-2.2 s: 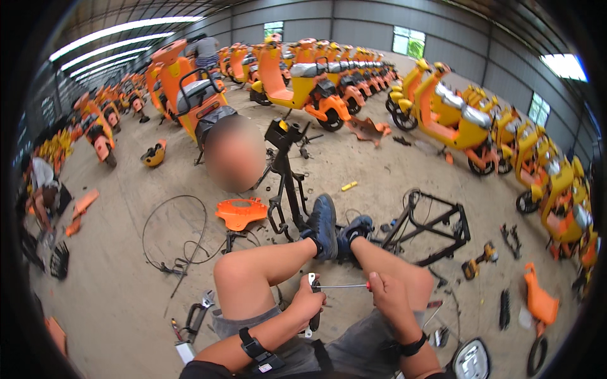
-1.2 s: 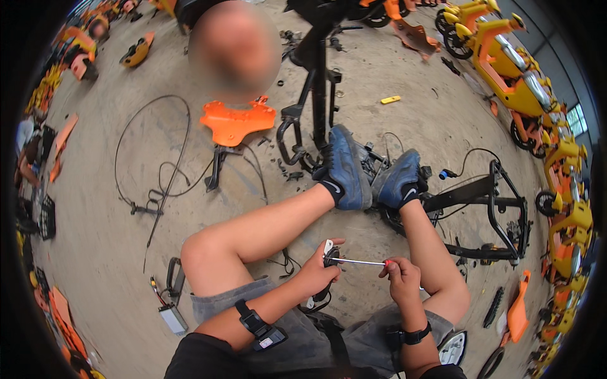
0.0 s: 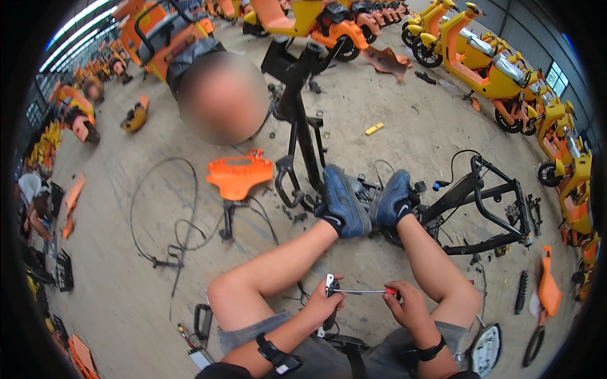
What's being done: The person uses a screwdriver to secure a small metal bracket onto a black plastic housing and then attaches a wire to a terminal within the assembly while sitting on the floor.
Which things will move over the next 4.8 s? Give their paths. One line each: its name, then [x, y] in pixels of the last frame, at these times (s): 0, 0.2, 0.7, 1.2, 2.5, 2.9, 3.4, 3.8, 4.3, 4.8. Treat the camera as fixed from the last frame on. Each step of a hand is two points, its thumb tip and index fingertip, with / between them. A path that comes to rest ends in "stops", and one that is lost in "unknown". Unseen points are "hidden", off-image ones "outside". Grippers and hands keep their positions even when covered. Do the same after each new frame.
red-handled screwdriver: [372, 291] [367, 289] [367, 294] [366, 291] [362, 290] [362, 296] [364, 303] [357, 314] [362, 297] [363, 301]
black plastic housing with metal bracket: [329, 305] [325, 299] [323, 301] [324, 301] [317, 301] [322, 300] [327, 302] [331, 302] [331, 294] [332, 300]
left hand: [343, 295]/[342, 278] [338, 289]/[335, 271] [335, 290]/[333, 274] [335, 289]/[332, 272] [327, 294]/[327, 279] [332, 295]/[331, 280] [335, 299]/[332, 282] [334, 298]/[343, 279] [336, 293]/[334, 277] [337, 297]/[336, 282]
right hand: [383, 297]/[387, 287] [380, 297]/[383, 286] [378, 302]/[381, 292] [378, 300]/[380, 290] [373, 295]/[373, 290] [367, 304]/[373, 298] [358, 307]/[374, 311] [350, 317]/[362, 328] [368, 303]/[372, 303] [366, 305]/[369, 305]

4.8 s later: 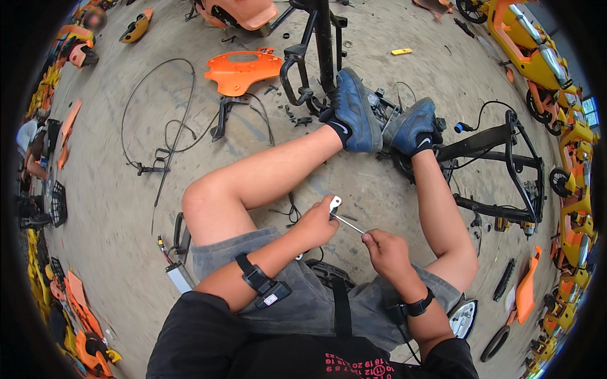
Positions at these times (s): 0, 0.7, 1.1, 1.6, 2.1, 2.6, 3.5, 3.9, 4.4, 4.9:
red-handled screwdriver: [360, 231] [360, 226] [359, 229] [354, 234] [355, 229] [353, 237] [346, 240] [366, 227] [364, 224] [360, 219]
left hand: [332, 221]/[333, 202] [333, 218]/[333, 198] [335, 225]/[335, 205] [335, 227]/[336, 206] [335, 223]/[329, 202] [332, 226]/[334, 203] [342, 222]/[356, 209] [338, 217]/[340, 200] [324, 184]/[342, 191] [320, 180]/[338, 193]
right hand: [364, 237]/[366, 238] [362, 232]/[365, 230] [355, 235]/[362, 233] [351, 236]/[361, 240] [353, 234]/[362, 235] [349, 236]/[356, 245] [347, 241]/[348, 258] [358, 230]/[356, 230] [365, 229]/[363, 217] [366, 228]/[360, 219]

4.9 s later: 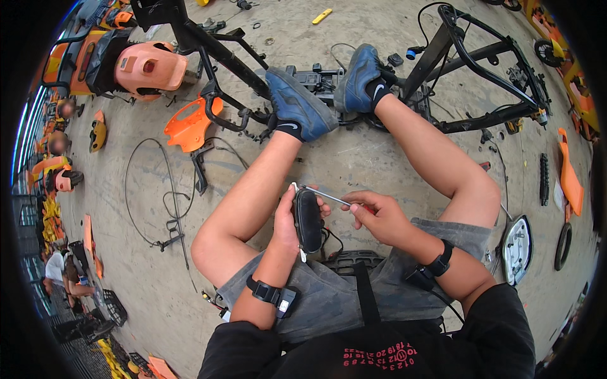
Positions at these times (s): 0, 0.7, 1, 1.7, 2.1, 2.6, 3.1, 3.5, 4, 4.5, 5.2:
red-handled screwdriver: [344, 203] [343, 208] [343, 208] [348, 204] [352, 201] [348, 207] [344, 214] [345, 216] [348, 215] [348, 200] [368, 209]
black plastic housing with metal bracket: [307, 221] [310, 222] [310, 222] [310, 221] [312, 224] [319, 226] [321, 228] [319, 227] [318, 227] [311, 222] [334, 237]
left hand: [290, 185]/[316, 187] [296, 186]/[321, 188] [296, 185]/[320, 187] [305, 186]/[320, 188] [310, 188]/[324, 191] [323, 191]/[332, 193] [327, 195]/[335, 198] [331, 198]/[335, 197] [333, 203]/[335, 198] [310, 192]/[315, 188] [327, 195]/[354, 203]
right hand: [353, 209]/[345, 202] [353, 212]/[349, 207] [353, 213]/[350, 207] [357, 211]/[355, 204] [360, 207]/[359, 200] [350, 214]/[360, 211] [343, 216]/[363, 223] [344, 218]/[360, 231] [348, 215]/[356, 219] [355, 209]/[359, 199] [381, 200]/[380, 212]

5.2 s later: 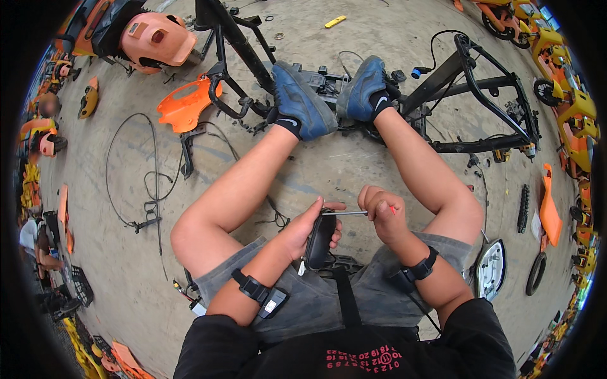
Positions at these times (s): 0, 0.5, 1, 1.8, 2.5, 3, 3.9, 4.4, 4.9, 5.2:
red-handled screwdriver: [361, 213] [349, 218] [351, 209] [349, 206] [353, 216] [357, 223] [350, 215] [351, 210] [355, 216] [359, 217]
black plastic housing with metal bracket: [320, 238] [323, 238] [324, 232] [319, 232] [323, 239] [320, 238] [317, 237] [317, 232] [318, 230] [314, 225]
left hand: [318, 196]/[343, 207] [314, 196]/[343, 203] [303, 196]/[326, 194] [305, 192]/[323, 201] [323, 198]/[340, 213] [323, 197]/[338, 214] [311, 195]/[330, 210] [302, 196]/[320, 203] [313, 216]/[321, 211] [324, 230]/[327, 216]
right hand: [376, 206]/[372, 218] [389, 201]/[375, 226] [396, 180]/[383, 207] [394, 190]/[371, 194] [396, 212]/[376, 221] [368, 241]/[361, 240] [384, 191]/[374, 222] [387, 180]/[380, 207] [384, 178]/[386, 208] [378, 180]/[384, 206]

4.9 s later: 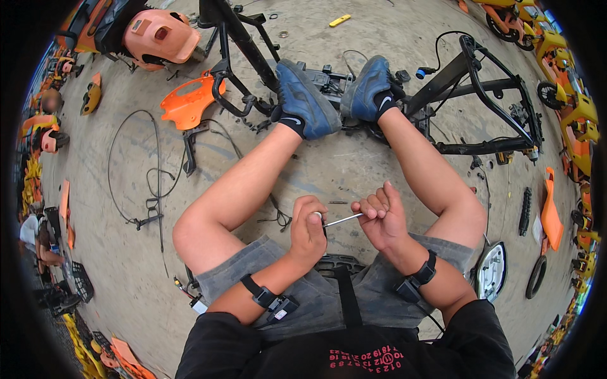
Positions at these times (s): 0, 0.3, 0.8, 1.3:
red-handled screwdriver: [358, 216] [362, 217] [362, 219] [385, 198]
black plastic housing with metal bracket: [321, 230] [317, 225] [322, 222] [308, 216]
left hand: [316, 215]/[324, 211] [327, 230]/[330, 216] [343, 233]/[338, 218] [290, 181]/[306, 188]
right hand: [387, 179]/[389, 209] [381, 180]/[387, 207] [378, 190]/[382, 210] [385, 161]/[383, 168]

